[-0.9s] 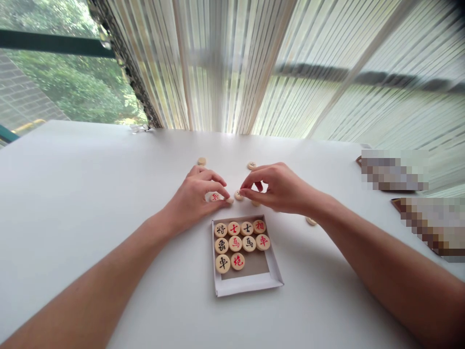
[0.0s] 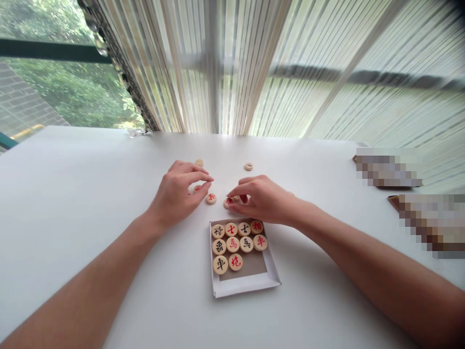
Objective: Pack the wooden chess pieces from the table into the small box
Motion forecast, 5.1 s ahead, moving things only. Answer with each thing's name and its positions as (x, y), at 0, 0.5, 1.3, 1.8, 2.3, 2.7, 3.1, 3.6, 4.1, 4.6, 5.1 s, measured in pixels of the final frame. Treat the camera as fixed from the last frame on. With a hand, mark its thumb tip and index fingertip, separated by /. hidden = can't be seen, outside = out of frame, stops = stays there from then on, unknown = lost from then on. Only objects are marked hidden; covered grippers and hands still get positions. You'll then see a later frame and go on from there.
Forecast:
wooden chess piece with red cannon character: (228, 203) (231, 196) (225, 187) (226, 189) (225, 188) (225, 186) (225, 185) (230, 191) (224, 191) (229, 195) (228, 194)
left hand: (209, 182)/(214, 182) (221, 189)/(224, 190) (229, 193)/(229, 190) (234, 200)/(230, 189) (229, 191)/(231, 190) (227, 188)/(234, 186) (231, 192)/(226, 173) (231, 201)/(230, 192) (230, 201)/(229, 187) (230, 204)/(232, 195) (233, 208)/(232, 197)
right hand: (229, 206)/(228, 205) (231, 202)/(232, 199) (224, 199)/(223, 190) (224, 197)/(221, 188) (225, 192)/(222, 187) (227, 190)/(221, 181) (225, 192)/(221, 182) (222, 206)/(225, 193) (225, 193)/(223, 196) (222, 212)/(229, 202) (221, 212)/(227, 203)

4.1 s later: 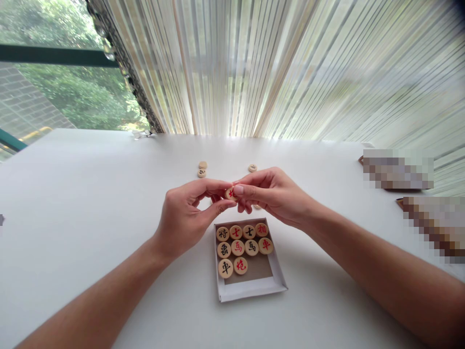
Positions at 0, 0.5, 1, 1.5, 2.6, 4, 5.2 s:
wooden chess piece with red cannon character: (230, 194) (236, 197) (234, 197) (231, 194) (238, 205) (251, 219) (251, 223)
left hand: (236, 204)/(235, 190) (236, 206)/(238, 197) (239, 211)/(238, 199) (234, 206)/(234, 189) (237, 215)/(238, 201) (241, 226)/(249, 216) (247, 229)/(251, 214)
right hand: (232, 195)/(229, 198) (229, 215)/(235, 204) (228, 215)/(234, 206) (231, 200)/(224, 195) (241, 221)/(236, 206) (257, 229)/(252, 223) (253, 235)/(248, 219)

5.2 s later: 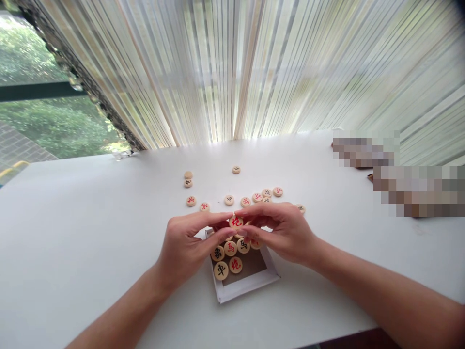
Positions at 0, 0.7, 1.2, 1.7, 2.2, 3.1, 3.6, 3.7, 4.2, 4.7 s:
wooden chess piece with red cannon character: (236, 223) (237, 223) (237, 224) (237, 222) (237, 221) (243, 234) (248, 238) (244, 240) (245, 234) (244, 230)
left hand: (234, 230)/(235, 215) (235, 230)/(238, 216) (235, 230)/(239, 217) (235, 229)/(237, 217) (235, 227)/(240, 219) (244, 243)/(248, 231) (241, 245)/(251, 232) (242, 246)/(255, 234) (243, 242)/(249, 229) (233, 233)/(240, 234)
right hand: (239, 234)/(232, 220) (238, 234)/(234, 222) (238, 233)/(235, 222) (238, 233)/(233, 221) (240, 227)/(235, 224) (239, 241)/(246, 243) (242, 259)/(251, 245) (241, 257)/(253, 246) (243, 243)/(248, 242) (240, 248)/(233, 230)

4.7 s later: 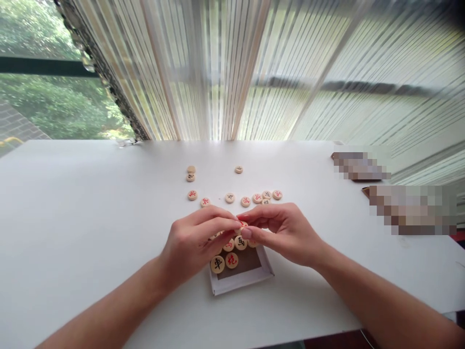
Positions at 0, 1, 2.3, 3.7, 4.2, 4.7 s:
wooden chess piece with red cannon character: (243, 228) (234, 260) stops
wooden chess piece with black cannon character: (266, 202) (266, 202) (266, 202) (266, 204) (256, 214) (245, 229)
left hand: (233, 229)/(241, 230) (216, 213)/(231, 214) (194, 188)/(201, 185) (190, 185)/(196, 182) (217, 206)/(221, 202) (238, 229)/(245, 232)
right hand: (239, 244)/(233, 226) (234, 265)/(234, 261) (275, 180)/(271, 184) (265, 211)/(266, 205) (255, 220)/(259, 214) (243, 237)/(246, 229)

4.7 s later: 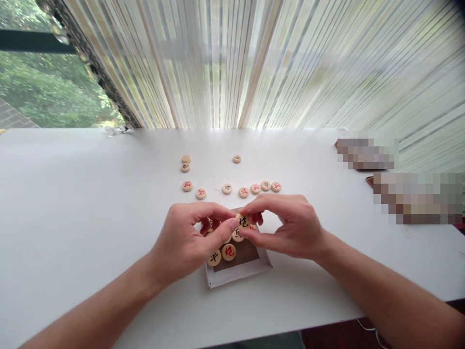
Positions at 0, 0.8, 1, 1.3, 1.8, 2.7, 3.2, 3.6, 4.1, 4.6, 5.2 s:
wooden chess piece with black cannon character: (243, 221) (238, 217) (238, 218) (238, 215) (238, 211) (243, 222) (240, 218) (248, 226) (246, 227) (242, 220) (240, 213)
left hand: (235, 221)/(242, 224) (238, 219)/(241, 218) (241, 221)/(242, 219) (239, 217)/(244, 216) (239, 217)/(240, 202) (243, 232)/(247, 225) (241, 229)/(236, 216) (240, 234)/(246, 224) (244, 236)/(250, 227) (239, 230)/(239, 219) (234, 224)/(233, 212)
right hand: (240, 230)/(243, 221) (240, 227)/(238, 217) (239, 224)/(240, 220) (242, 220)/(238, 210) (243, 217)/(234, 199) (239, 238)/(240, 219) (239, 229)/(227, 211) (239, 249)/(237, 225) (239, 238)/(236, 231) (241, 226)/(231, 214) (241, 236)/(241, 208)

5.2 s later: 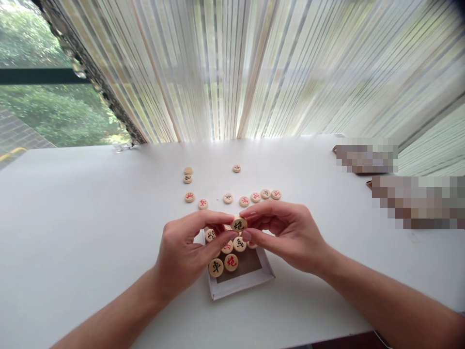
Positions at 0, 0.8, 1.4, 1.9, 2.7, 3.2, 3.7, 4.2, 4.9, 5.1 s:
wooden chess piece with black cannon character: (239, 224) (240, 230) (249, 235) (242, 234) (241, 236) (245, 243) (246, 244) (243, 235) (246, 238) (248, 240)
left hand: (235, 233)/(233, 222) (237, 234)/(239, 227) (243, 242)/(249, 237) (244, 243)/(246, 227) (241, 242)/(242, 230) (248, 248)/(253, 239) (252, 252)/(253, 240) (244, 246)/(246, 228) (234, 236)/(245, 238) (233, 240)/(246, 245)
right hand: (241, 246)/(240, 218) (241, 242)/(234, 231) (237, 252)/(239, 244) (244, 232)/(227, 216) (240, 259)/(240, 241) (238, 254)/(247, 252) (244, 259)/(252, 257) (243, 249)/(244, 245) (245, 251)/(234, 234) (246, 256)/(239, 240)

